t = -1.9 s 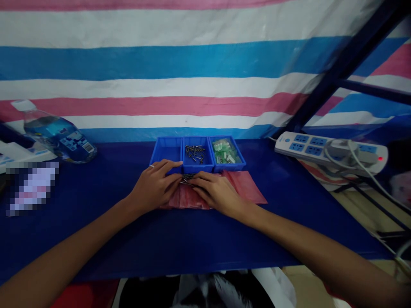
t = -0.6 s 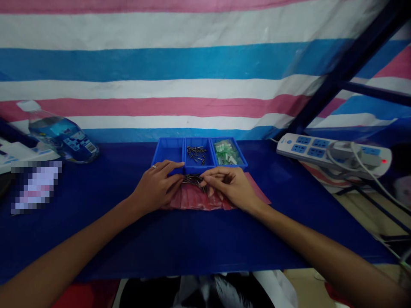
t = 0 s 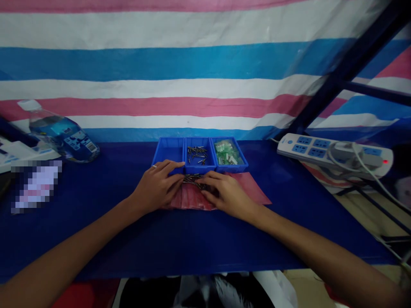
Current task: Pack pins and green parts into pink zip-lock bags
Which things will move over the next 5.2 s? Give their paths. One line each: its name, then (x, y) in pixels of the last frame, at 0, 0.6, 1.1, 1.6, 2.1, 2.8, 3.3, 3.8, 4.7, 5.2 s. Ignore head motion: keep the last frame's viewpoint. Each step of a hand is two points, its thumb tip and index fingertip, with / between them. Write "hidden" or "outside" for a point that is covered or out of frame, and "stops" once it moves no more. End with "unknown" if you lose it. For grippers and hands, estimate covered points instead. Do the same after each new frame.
left hand: (181, 180)/(183, 178) (181, 181)/(183, 178) (181, 181)/(184, 178) (181, 180)/(183, 178) (182, 181)/(183, 179) (187, 169)/(192, 165) (179, 175)/(188, 168) (176, 176)/(183, 168) stops
right hand: (205, 189)/(194, 184) (207, 180)/(199, 183) (203, 186)/(201, 188) (207, 177)/(201, 156) (209, 181)/(198, 175) (216, 171)/(207, 170) (203, 185)/(193, 185) (200, 185)/(194, 185) (203, 181)/(196, 179) (200, 186)/(197, 188)

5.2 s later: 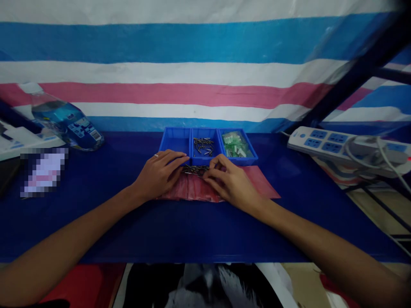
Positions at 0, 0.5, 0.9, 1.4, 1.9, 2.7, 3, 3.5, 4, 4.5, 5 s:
left hand: (182, 168)/(191, 159) (182, 168)/(190, 159) (177, 156)/(183, 148) (176, 142)/(178, 142) (196, 133)/(197, 132) (180, 159)/(184, 156) (181, 161)/(186, 158) (182, 162)/(186, 159) stops
right hand: (208, 177)/(205, 179) (213, 173)/(203, 167) (207, 178)/(202, 179) (208, 172)/(213, 177) (216, 167)/(208, 164) (211, 170)/(213, 178) (218, 167)/(213, 143) (211, 183)/(200, 182) (214, 179)/(203, 172) (214, 173)/(202, 168) (209, 180)/(205, 182)

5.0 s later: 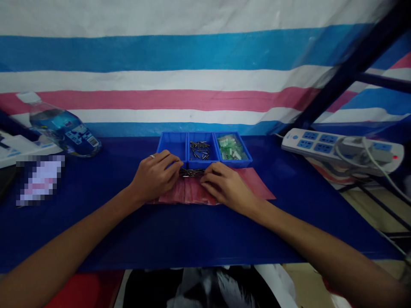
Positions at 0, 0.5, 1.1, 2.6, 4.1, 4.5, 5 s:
right hand: (205, 183)/(201, 185) (212, 173)/(202, 160) (207, 179)/(203, 183) (206, 186)/(201, 187) (210, 174)/(209, 176) (212, 178)/(206, 175) (210, 186)/(208, 184)

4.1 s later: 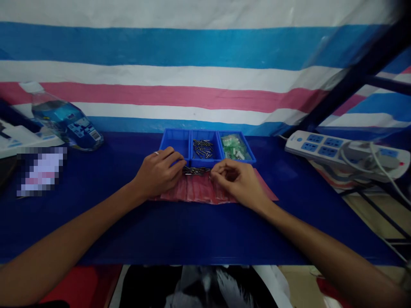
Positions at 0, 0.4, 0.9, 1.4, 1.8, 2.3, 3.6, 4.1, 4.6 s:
right hand: (213, 172)/(212, 174) (215, 177)/(208, 174) (212, 185)/(210, 183) (208, 183)/(207, 183) (219, 166)/(211, 154) (208, 183)/(205, 184) (210, 177)/(207, 178) (214, 173)/(204, 166) (206, 181)/(203, 182)

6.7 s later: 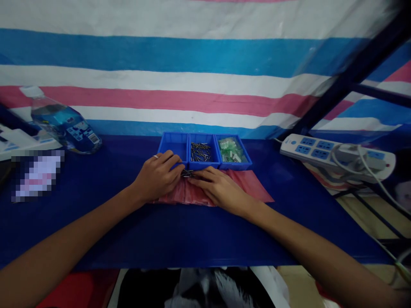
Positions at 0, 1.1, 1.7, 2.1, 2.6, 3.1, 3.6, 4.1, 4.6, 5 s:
right hand: (200, 187)/(187, 180) (207, 184)/(196, 181) (209, 173)/(208, 173) (205, 184)/(198, 180) (205, 184)/(195, 176) (211, 174)/(208, 169) (200, 190)/(184, 180) (202, 181)/(197, 181) (215, 170)/(204, 161) (203, 181)/(194, 177)

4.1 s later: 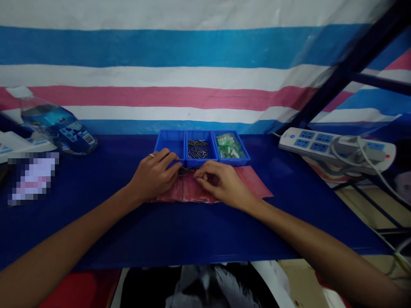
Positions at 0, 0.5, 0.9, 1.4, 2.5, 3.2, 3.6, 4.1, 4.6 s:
right hand: (200, 179)/(195, 179) (212, 167)/(201, 158) (201, 179)/(192, 175) (208, 173)/(205, 169) (205, 179)/(203, 171) (195, 187)/(190, 181) (204, 179)/(197, 178) (213, 166)/(202, 162) (206, 178)/(199, 176)

